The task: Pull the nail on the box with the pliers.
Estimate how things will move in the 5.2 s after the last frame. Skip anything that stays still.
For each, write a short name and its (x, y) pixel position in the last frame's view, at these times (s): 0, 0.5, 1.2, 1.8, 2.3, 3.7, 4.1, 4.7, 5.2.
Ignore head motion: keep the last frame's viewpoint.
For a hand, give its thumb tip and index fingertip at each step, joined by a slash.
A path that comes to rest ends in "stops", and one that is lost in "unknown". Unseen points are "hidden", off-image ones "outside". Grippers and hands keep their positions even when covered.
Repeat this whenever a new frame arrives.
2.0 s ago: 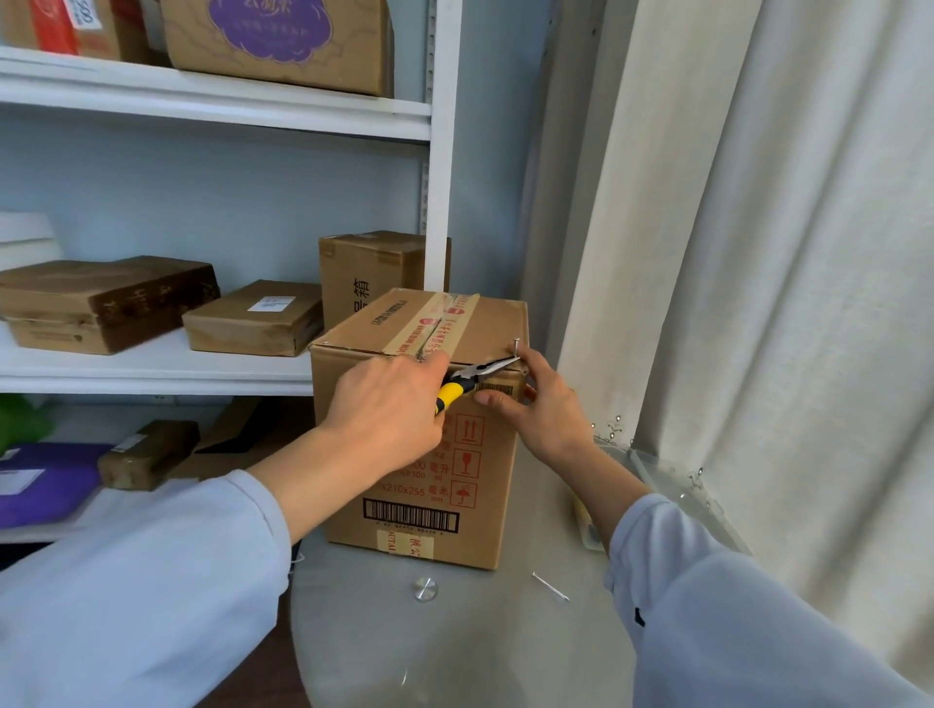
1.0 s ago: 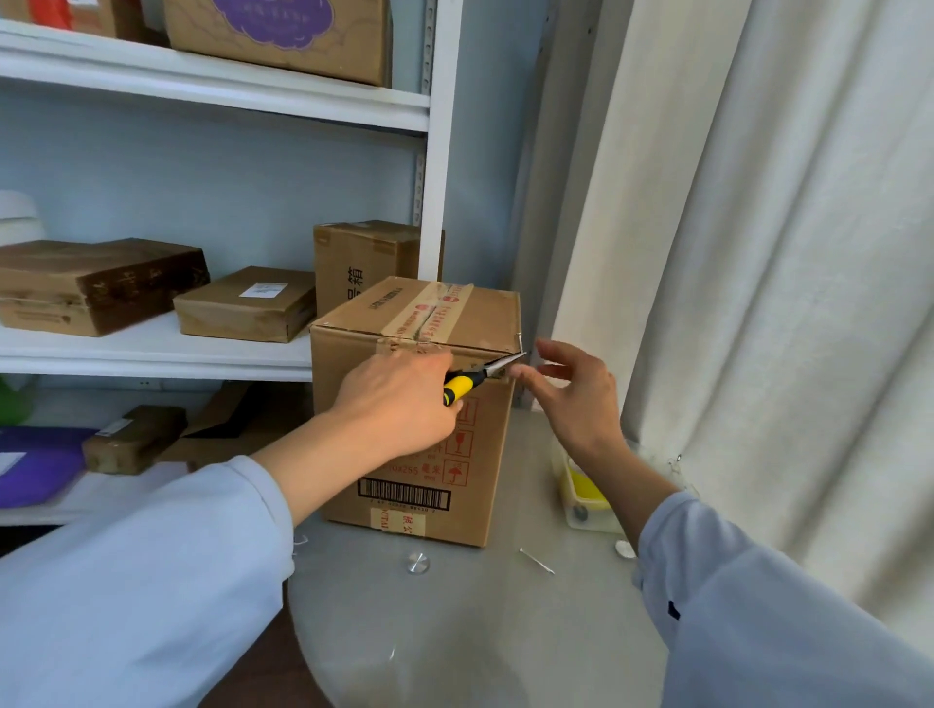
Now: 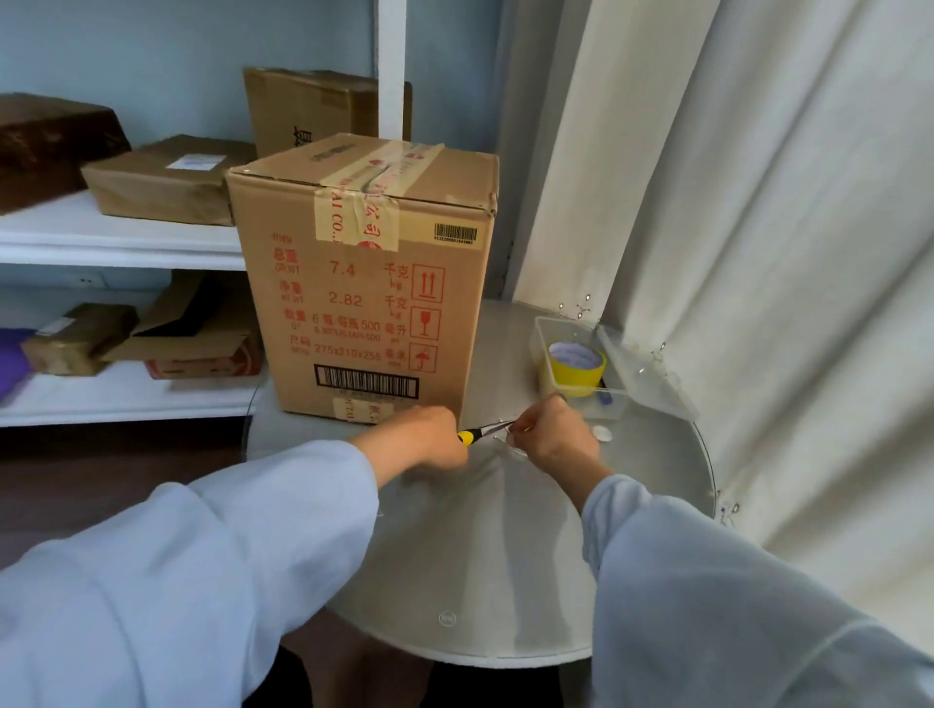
yellow and black needle-nose pliers: (473, 434) (474, 445) (473, 450) (472, 346) (349, 171) (371, 209) (392, 186) (424, 183) (442, 198)
large taped cardboard box with red print: (368, 285) (368, 285) (368, 285) (368, 285) (357, 294) (353, 287) (357, 282) (360, 265) (360, 265)
silver nail: (505, 444) (539, 426) (562, 422) (563, 435) stops
silver nail: (512, 423) (537, 425) (561, 421) (578, 434) stops
left hand: (459, 450)/(443, 447) (467, 458)/(445, 443) (462, 467)/(443, 446) (462, 364)/(440, 341) (317, 201)/(313, 153) (341, 218)/(373, 188) (350, 190)/(398, 176) (381, 184)/(426, 173) (400, 199)/(431, 195)
right hand: (510, 432)/(514, 426) (539, 424)/(565, 425) (561, 431)/(573, 432) (568, 364)/(566, 358) (456, 212)/(470, 200) (434, 260)/(479, 181) (439, 251)/(483, 184) (470, 247)/(506, 187) (467, 249)/(505, 189)

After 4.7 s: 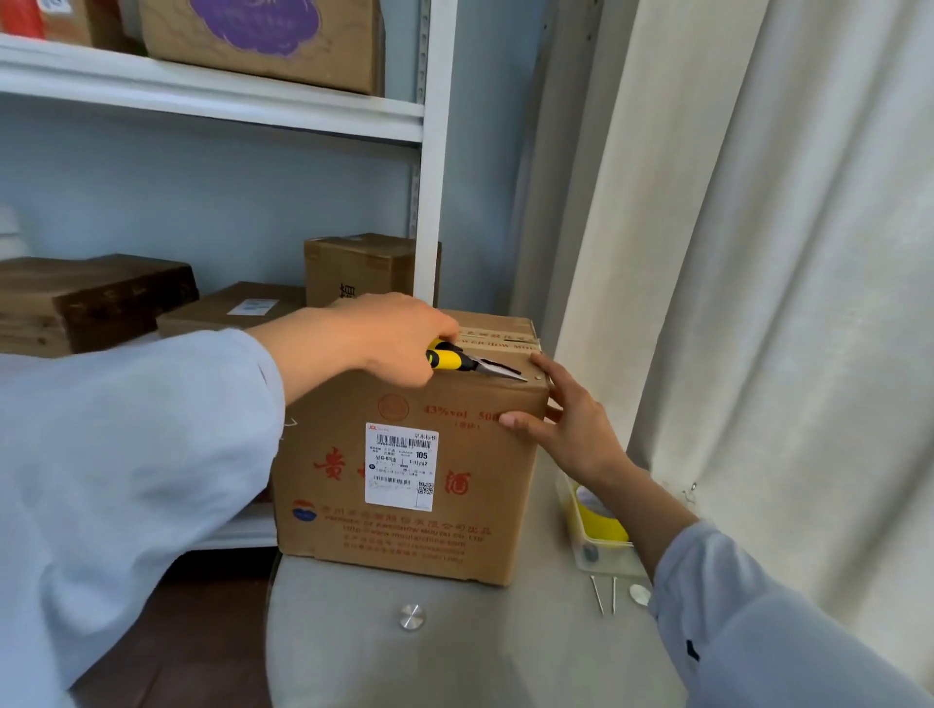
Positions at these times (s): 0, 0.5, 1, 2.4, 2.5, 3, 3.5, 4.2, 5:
yellow and black needle-nose pliers: (458, 359) (474, 372) (480, 390) (481, 395) (485, 399) (473, 382) (483, 394) (475, 387) (487, 401)
left hand: (421, 363)/(460, 349) (437, 375)/(465, 369) (447, 400)/(462, 373) (439, 409)/(459, 382) (444, 420)/(458, 387) (439, 390)/(457, 359) (444, 402)/(460, 381) (444, 395)/(454, 357) (459, 419)/(462, 391)

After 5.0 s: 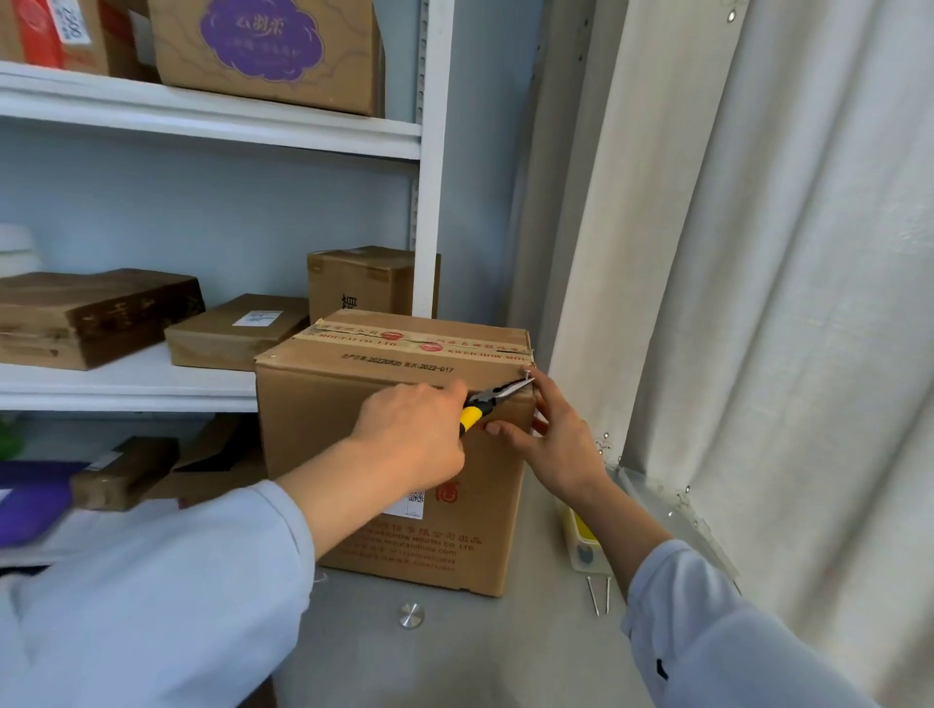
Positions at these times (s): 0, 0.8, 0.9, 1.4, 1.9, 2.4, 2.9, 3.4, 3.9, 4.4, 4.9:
yellow and black needle-nose pliers: (480, 404) (474, 401) (474, 399) (476, 402) (474, 401) (478, 397) (502, 454) (523, 569) (533, 599) (537, 601) (404, 392)
silver nail: (530, 375) (529, 374) (530, 374) (528, 369) (526, 367) (531, 366) (546, 418) (599, 555) (620, 597) (611, 596) (611, 596)
left hand: (453, 422)/(456, 396) (441, 413)/(451, 386) (438, 405)/(452, 376) (444, 422)/(451, 401) (442, 422)/(452, 400) (449, 423)/(453, 413) (467, 479)/(470, 470) (506, 600)/(500, 601) (531, 629)/(522, 646) (527, 635)/(517, 640) (402, 414)/(391, 383)
right hand: (485, 420)/(521, 363) (484, 418)/(520, 363) (482, 418)/(518, 364) (485, 417)/(521, 362) (482, 418)/(517, 360) (490, 425)/(525, 353) (554, 425)/(547, 430) (604, 567)/(607, 582) (613, 602)/(625, 621) (628, 521)/(611, 557) (518, 400)/(513, 397)

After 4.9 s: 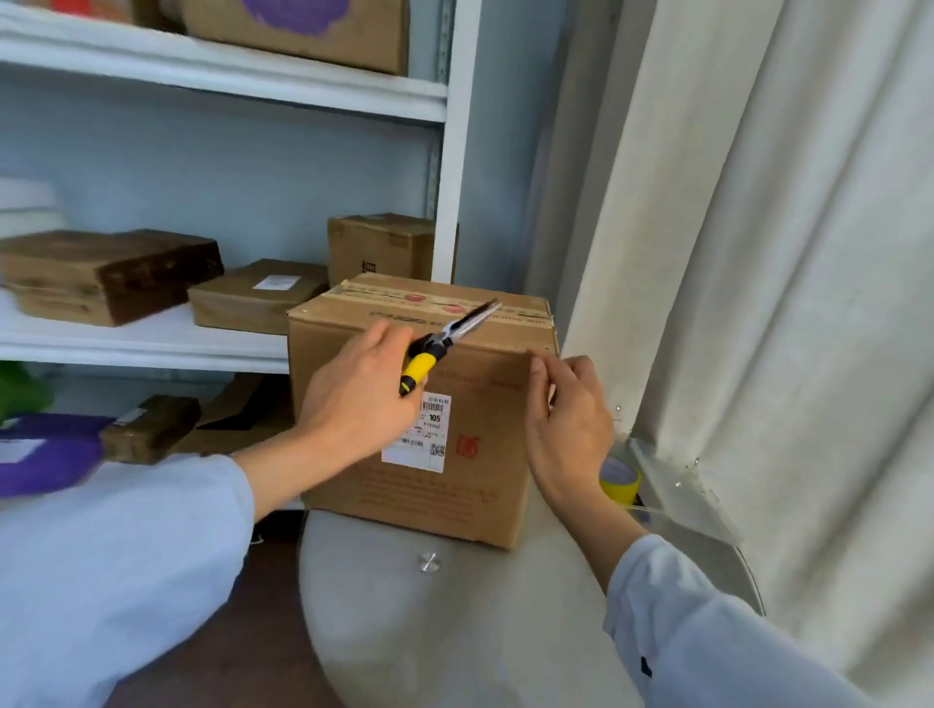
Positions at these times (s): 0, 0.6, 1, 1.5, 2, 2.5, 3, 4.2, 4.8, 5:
yellow and black needle-nose pliers: (432, 347) (415, 286) (406, 292) (420, 341) (453, 346) (458, 354) (478, 377) (466, 359) (468, 365) (463, 359)
large taped cardboard box with red print: (423, 412) (445, 412) (447, 411) (418, 419) (427, 412) stops
silver nail: hidden hidden hidden (510, 352) (510, 352) (510, 352) (510, 352) (532, 350) (527, 341) (527, 342)
left hand: (430, 368)/(420, 339) (390, 319)/(403, 301) (385, 325)/(398, 310) (409, 358)/(426, 328) (437, 349)/(457, 334) (423, 356)/(451, 336) (448, 399)/(452, 361) (438, 358)/(458, 320) (433, 369)/(452, 338) (429, 357)/(459, 330)
right hand: (543, 358)/(536, 358) (449, 368)/(505, 303) (342, 372)/(408, 338) (462, 389)/(492, 336) (493, 379)/(515, 322) (496, 378)/(516, 327) stops

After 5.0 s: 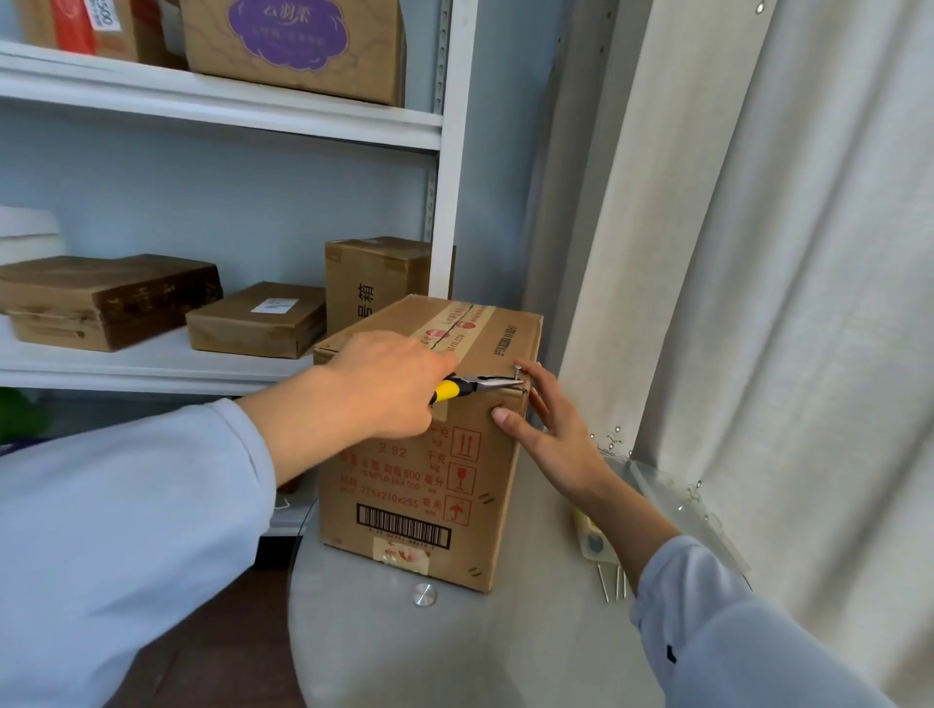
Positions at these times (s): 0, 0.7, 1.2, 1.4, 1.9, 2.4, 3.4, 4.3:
yellow and black needle-nose pliers: (457, 387) (463, 392) (454, 389) (458, 396) (453, 400) (453, 398) (529, 577) (544, 614)
silver nail: (518, 374) (516, 368) (518, 370) (513, 365) (517, 366) (511, 357) (577, 497) (631, 584)
left hand: (423, 386)/(453, 357) (428, 399)/(449, 366) (420, 390)/(448, 365) (429, 409)/(446, 386) (420, 403)/(445, 368) (428, 405)/(443, 385) (484, 553)/(487, 548) (556, 609)/(530, 638)
right hand: (492, 404)/(511, 357) (492, 403)/(510, 356) (490, 403)/(512, 355) (491, 406)/(511, 357) (492, 406)/(510, 357) (491, 405)/(510, 359) (593, 515)/(593, 523) (640, 610)/(635, 614)

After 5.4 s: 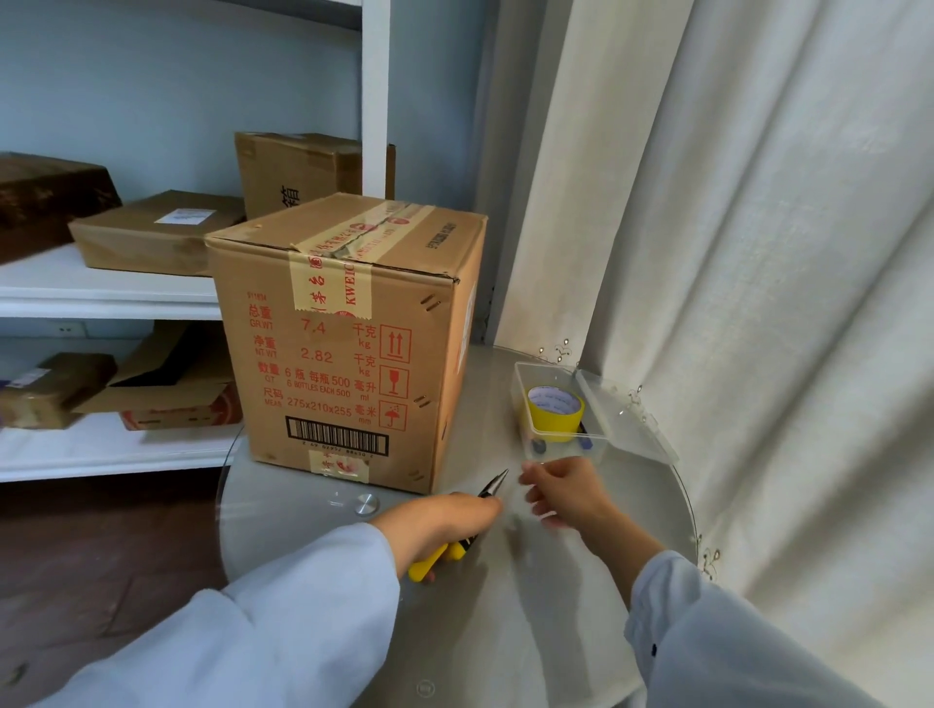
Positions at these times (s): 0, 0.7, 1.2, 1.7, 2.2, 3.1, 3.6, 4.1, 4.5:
yellow and black needle-nose pliers: (476, 511) (527, 529) (503, 532) stops
large taped cardboard box with red print: (352, 340) (352, 340) (352, 340) (343, 346) (337, 278) (335, 285) (360, 301) (348, 269) (329, 330)
left hand: (497, 497)/(476, 526) (469, 485)/(463, 462) (360, 442)/(360, 436) (266, 411)/(249, 377) (231, 335)/(247, 291) (204, 204)/(214, 191) (273, 334)/(280, 317) (260, 298)/(226, 225) (262, 233)/(280, 211)
right hand: (526, 465)/(523, 487) (545, 513)/(543, 510) (469, 451)/(483, 428) (439, 451)/(441, 434) (440, 351)/(437, 335) (475, 236)/(484, 229) (452, 313)/(485, 306) (472, 284)/(471, 260) (445, 242)/(444, 234)

